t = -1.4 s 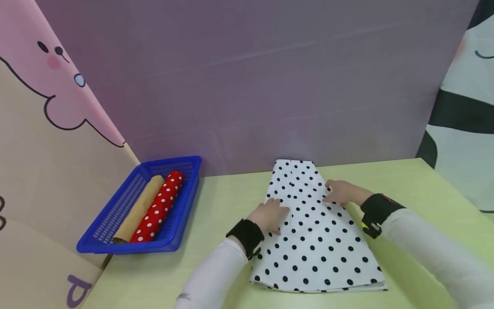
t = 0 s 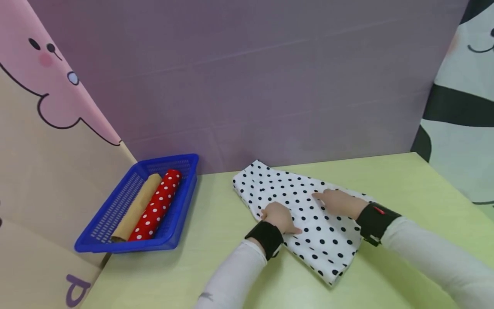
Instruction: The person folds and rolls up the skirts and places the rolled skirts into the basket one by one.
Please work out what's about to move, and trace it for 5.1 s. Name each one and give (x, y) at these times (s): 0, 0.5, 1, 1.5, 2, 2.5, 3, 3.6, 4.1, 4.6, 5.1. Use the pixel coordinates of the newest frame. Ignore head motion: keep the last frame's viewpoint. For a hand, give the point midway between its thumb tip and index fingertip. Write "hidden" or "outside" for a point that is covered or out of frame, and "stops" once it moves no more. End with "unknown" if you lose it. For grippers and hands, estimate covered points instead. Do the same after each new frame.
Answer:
white skirt with black polka dots: (303, 216) (302, 212) (300, 211) (297, 211) (291, 203) (292, 197) (291, 192) (286, 189) (287, 187) (288, 189) (293, 194)
left hand: (292, 226) (293, 222) (265, 214) (255, 207) (254, 208) (256, 212) (259, 218) (268, 219) (275, 227) (256, 220) (276, 235)
right hand: (316, 204) (305, 241) (307, 240) (306, 249) (319, 238) (331, 221) (336, 201) (329, 187) (316, 204) (315, 203) (322, 185)

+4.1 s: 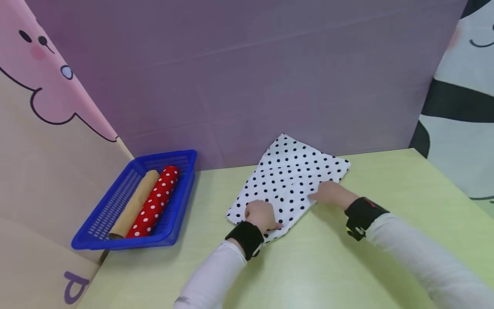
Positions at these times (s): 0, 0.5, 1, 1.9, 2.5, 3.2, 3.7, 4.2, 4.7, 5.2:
white skirt with black polka dots: (286, 184) (287, 185) (292, 191) (301, 204) (301, 203) (301, 203) (301, 200) (300, 199) (295, 203) (293, 201)
left hand: (274, 224) (255, 216) (275, 231) (284, 255) (289, 260) (292, 260) (289, 249) (292, 244) stops
right hand: (315, 201) (314, 199) (321, 181) unknown

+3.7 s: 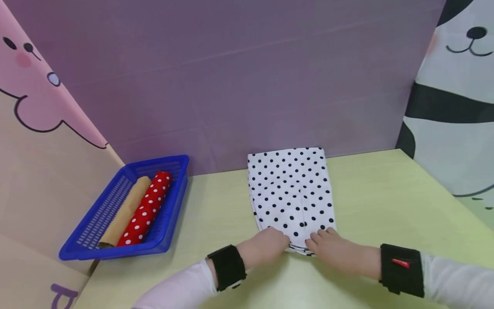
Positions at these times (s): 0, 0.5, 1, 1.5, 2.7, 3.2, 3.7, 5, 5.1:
white skirt with black polka dots: (293, 201) (291, 200) (286, 204) (284, 203) (284, 198) (284, 197) stops
left hand: (282, 250) (284, 245) (290, 244) (287, 243) (291, 243) (294, 235) (291, 226) (284, 231) (281, 231)
right hand: (317, 249) (324, 238) (328, 244) (321, 238) (318, 229) (323, 230) (318, 223) (313, 217) (313, 217)

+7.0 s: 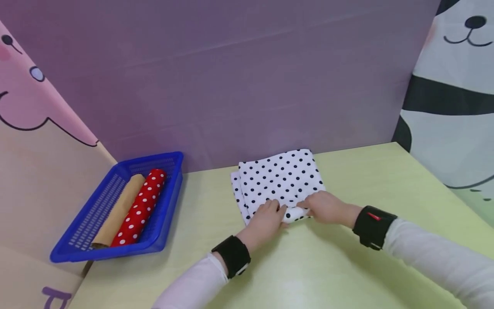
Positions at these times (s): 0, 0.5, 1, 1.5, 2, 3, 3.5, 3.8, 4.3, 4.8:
white skirt with black polka dots: (279, 190) (282, 198) (282, 199) (283, 199) (283, 198) (283, 197) (284, 205) stops
left hand: (288, 214) (283, 219) (281, 219) (284, 215) (284, 221) (277, 221) (279, 220) (285, 214) (285, 222) (284, 217)
right hand: (305, 210) (300, 211) (300, 213) (299, 222) (298, 221) (294, 216) (293, 216) (292, 212) (291, 210) (293, 215)

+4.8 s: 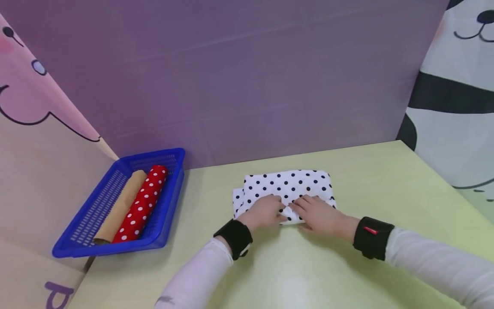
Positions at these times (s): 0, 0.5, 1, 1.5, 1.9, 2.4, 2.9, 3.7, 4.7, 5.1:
white skirt with black polka dots: (286, 200) (287, 205) (286, 204) (289, 207) (289, 207) (291, 209) (291, 211) stops
left hand: (287, 215) (287, 215) (287, 214) (289, 216) (287, 214) (288, 205) (289, 208) (288, 214) stops

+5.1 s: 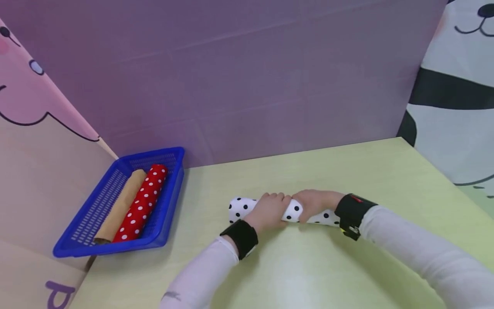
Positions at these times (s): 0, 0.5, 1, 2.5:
white skirt with black polka dots: (287, 211) (289, 211) (285, 214) (268, 220)
right hand: (299, 217) (301, 212) (298, 207) (273, 191)

